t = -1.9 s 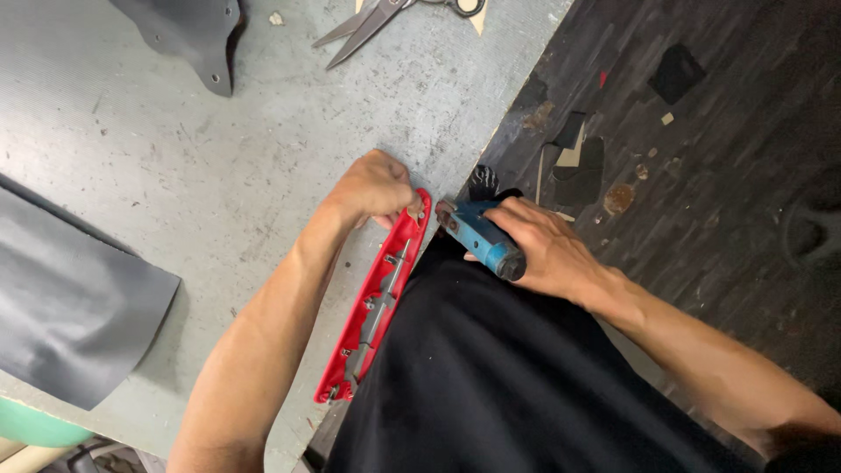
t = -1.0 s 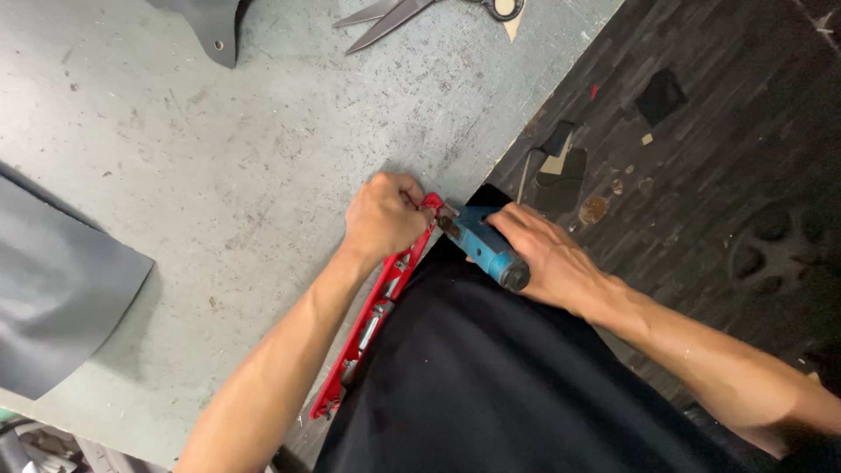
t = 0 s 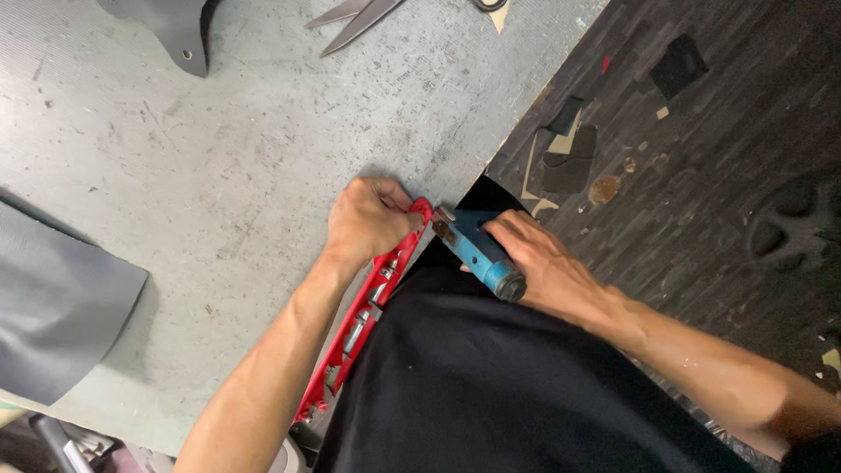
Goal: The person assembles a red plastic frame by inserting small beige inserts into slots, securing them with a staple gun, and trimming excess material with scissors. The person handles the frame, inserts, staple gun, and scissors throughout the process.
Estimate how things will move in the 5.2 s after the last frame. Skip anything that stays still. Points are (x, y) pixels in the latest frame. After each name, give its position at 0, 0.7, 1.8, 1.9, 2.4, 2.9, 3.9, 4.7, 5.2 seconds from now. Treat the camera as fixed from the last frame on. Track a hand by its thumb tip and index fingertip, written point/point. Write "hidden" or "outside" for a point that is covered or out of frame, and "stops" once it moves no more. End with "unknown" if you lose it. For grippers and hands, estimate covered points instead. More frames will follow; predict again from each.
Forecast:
red upholstered plastic frame: (364, 313) (366, 314) (367, 323) (367, 320) (366, 334) (372, 315) (370, 322) (386, 360) (332, 348)
blue staple gun: (478, 250) (477, 252) (467, 237) (464, 236) (458, 242) (494, 230) (472, 223) (576, 140) (495, 200)
left hand: (423, 218)/(407, 215) (425, 224)/(409, 219) (425, 217)/(418, 209) (423, 217)/(416, 210) (428, 214)/(416, 213) (429, 210)/(419, 210) (428, 218)/(419, 217) (322, 279)/(335, 231) (150, 280)/(168, 241)
right hand: (471, 298)/(480, 233) (491, 280)/(479, 235) (486, 269)/(482, 230) (486, 266)/(485, 233) (489, 263)/(484, 225) (505, 256)/(493, 229) (501, 255)/(484, 211) (546, 190)/(576, 117) (390, 401)/(362, 281)

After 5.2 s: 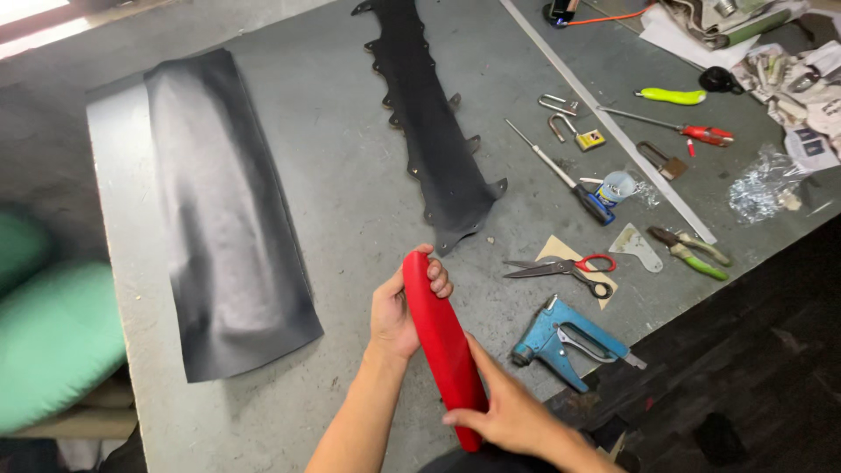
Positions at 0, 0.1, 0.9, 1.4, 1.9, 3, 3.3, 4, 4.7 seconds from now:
red upholstered plastic frame: (444, 348) (434, 348) (409, 331) (444, 301) (429, 279) (447, 289) (443, 297) (450, 293) (412, 329)
left hand: (409, 261)/(427, 250) (392, 255)/(421, 251) (335, 272)/(363, 273) (357, 314)/(371, 307) (349, 356)/(357, 340) (356, 372)/(361, 341) (358, 362)/(356, 335) (373, 330)/(357, 307) (358, 335)/(344, 312)
right hand: (448, 418)/(465, 332) (431, 410)/(458, 330) (436, 386)/(454, 314) (489, 312)/(471, 274) (548, 238)/(542, 212) (509, 230)/(495, 226) (513, 244)/(498, 238) (529, 256)/(516, 265) (510, 323)/(508, 310)

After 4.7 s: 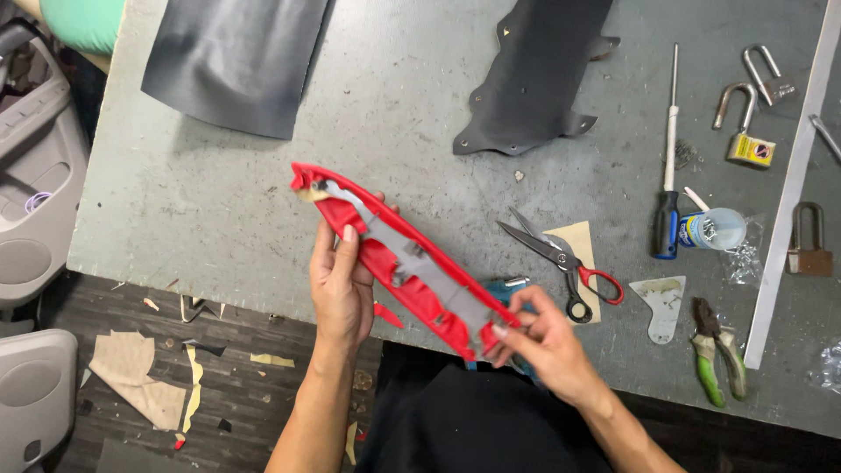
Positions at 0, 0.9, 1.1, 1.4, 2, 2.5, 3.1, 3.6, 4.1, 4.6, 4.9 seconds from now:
red upholstered plastic frame: (405, 260) (413, 276) (404, 272) (364, 233) (385, 248) (362, 241) (377, 253) (380, 249) (376, 250) (372, 253) (370, 253)
scissors with red and black handles: (568, 261) (568, 261) (568, 261) (568, 261) (576, 261) (584, 270) (434, 326) (431, 310) stops
left hand: (343, 229)/(351, 193) (397, 263)/(372, 211) (378, 244)/(357, 203) (356, 213)/(354, 185) (406, 225)/(419, 208) (431, 226)/(442, 219) (437, 217)/(452, 207) (434, 209)/(450, 202) (437, 208)/(445, 199) (436, 205)/(442, 203) (435, 206)/(434, 202)
right hand: (502, 329)/(511, 314) (486, 359)/(501, 342) (486, 383)/(486, 358) (557, 319)/(552, 311) (602, 304)/(610, 269) (595, 310)/(599, 256) (406, 347)/(399, 343) (414, 328)/(406, 324) (422, 324)/(408, 322) (428, 322)/(413, 321) (434, 320)/(413, 323)

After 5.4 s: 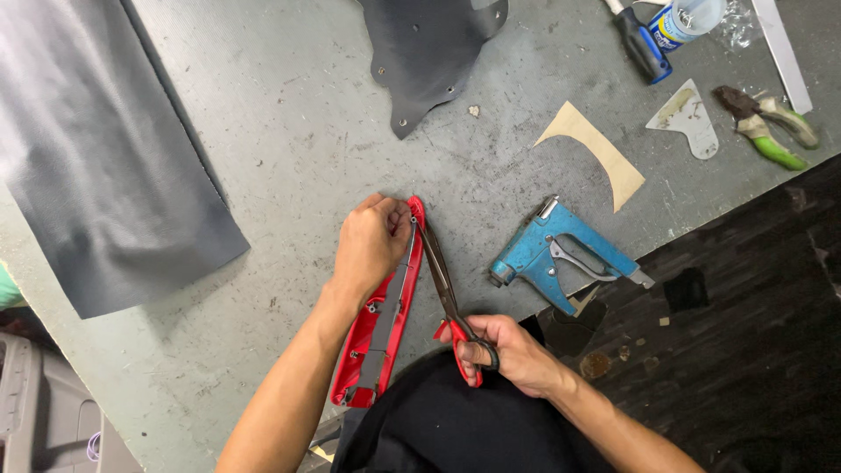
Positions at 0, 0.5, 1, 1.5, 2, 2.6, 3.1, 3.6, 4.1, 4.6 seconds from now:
red upholstered plastic frame: (384, 306) (383, 308) (382, 312) (382, 314) (383, 311) (379, 313) (382, 310) (391, 307) (391, 308) (362, 294)
scissors with red and black handles: (449, 306) (453, 304) (466, 288) (452, 302) (454, 303) (460, 294) (456, 291) (452, 295) (463, 293) (470, 307)
left hand: (402, 220)/(404, 213) (403, 221)/(403, 215) (410, 221)/(405, 222) (404, 226)/(404, 221) (406, 225)/(405, 221) (413, 225)/(410, 223) (413, 222)/(408, 226) (415, 220)/(411, 221) (415, 225)/(412, 223) (445, 246)/(426, 235)
right hand: (458, 349)/(442, 344) (464, 346)/(446, 339) (477, 325)/(474, 323) (450, 351)/(450, 342) (465, 343)/(457, 343) (469, 323)/(465, 332) (462, 332)/(460, 334) (446, 335)/(454, 336) (465, 330)/(469, 334) (469, 345)/(471, 355)

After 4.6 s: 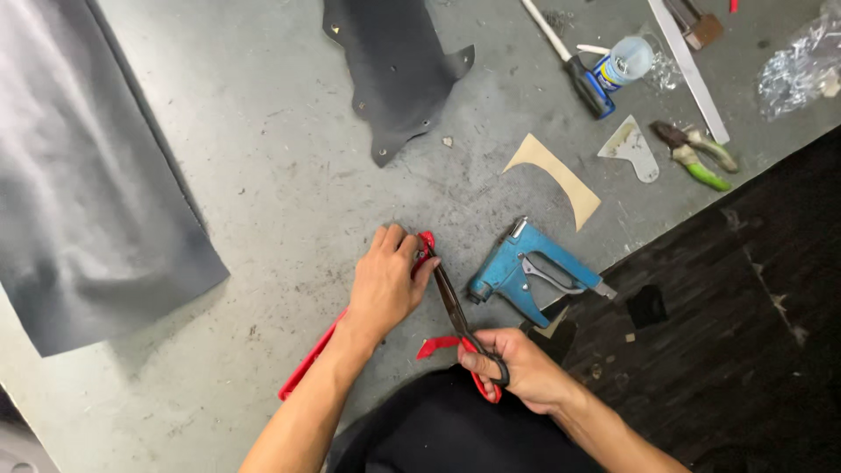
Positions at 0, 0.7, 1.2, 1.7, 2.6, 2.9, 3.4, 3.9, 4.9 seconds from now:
red upholstered plastic frame: (352, 318) (346, 317) (347, 318) (352, 315) (352, 311) (344, 311) (413, 261) (348, 319) (343, 321)
left hand: (430, 265)/(412, 256) (416, 252)/(410, 248) (415, 241)/(411, 241) (405, 244)/(419, 240) (405, 249)/(411, 242) (403, 251)/(407, 240) (400, 262)/(406, 238) (401, 271)/(408, 240) (400, 248)/(405, 239)
right hand: (461, 360)/(464, 371) (477, 344)/(474, 360) (480, 347)/(472, 360) (480, 348)/(474, 360) (514, 313)/(472, 342) (479, 338)/(463, 360) (456, 351)/(467, 370) (477, 338)/(479, 355) (452, 360)/(455, 361)

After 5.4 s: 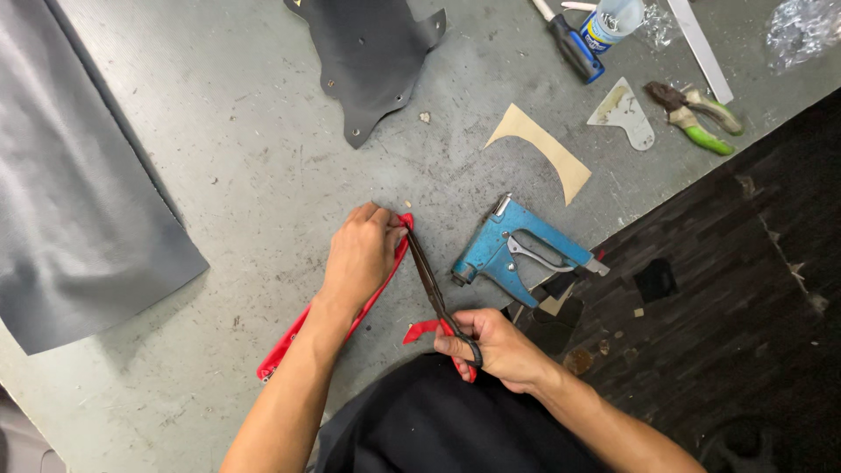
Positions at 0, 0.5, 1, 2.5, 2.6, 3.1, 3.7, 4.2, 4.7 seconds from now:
scissors with red and black handles: (438, 304) (432, 306) (432, 311) (444, 303) (444, 306) (454, 310) (462, 310) (476, 306) (529, 314)
left hand: (401, 231)/(393, 228) (390, 231)/(393, 227) (401, 229)/(391, 224) (418, 227)/(404, 215) (415, 230)/(404, 218) (412, 239)/(405, 236) (413, 242)/(408, 240) (420, 245)/(415, 243) (424, 252)/(420, 247)
right hand: (437, 342)/(439, 347) (432, 342)/(436, 356) (431, 342)/(431, 356) (450, 336)/(453, 350) (448, 337)/(453, 354) (468, 328)/(460, 350) (480, 318)/(472, 349) (501, 324)/(499, 353) (564, 331)/(561, 361)

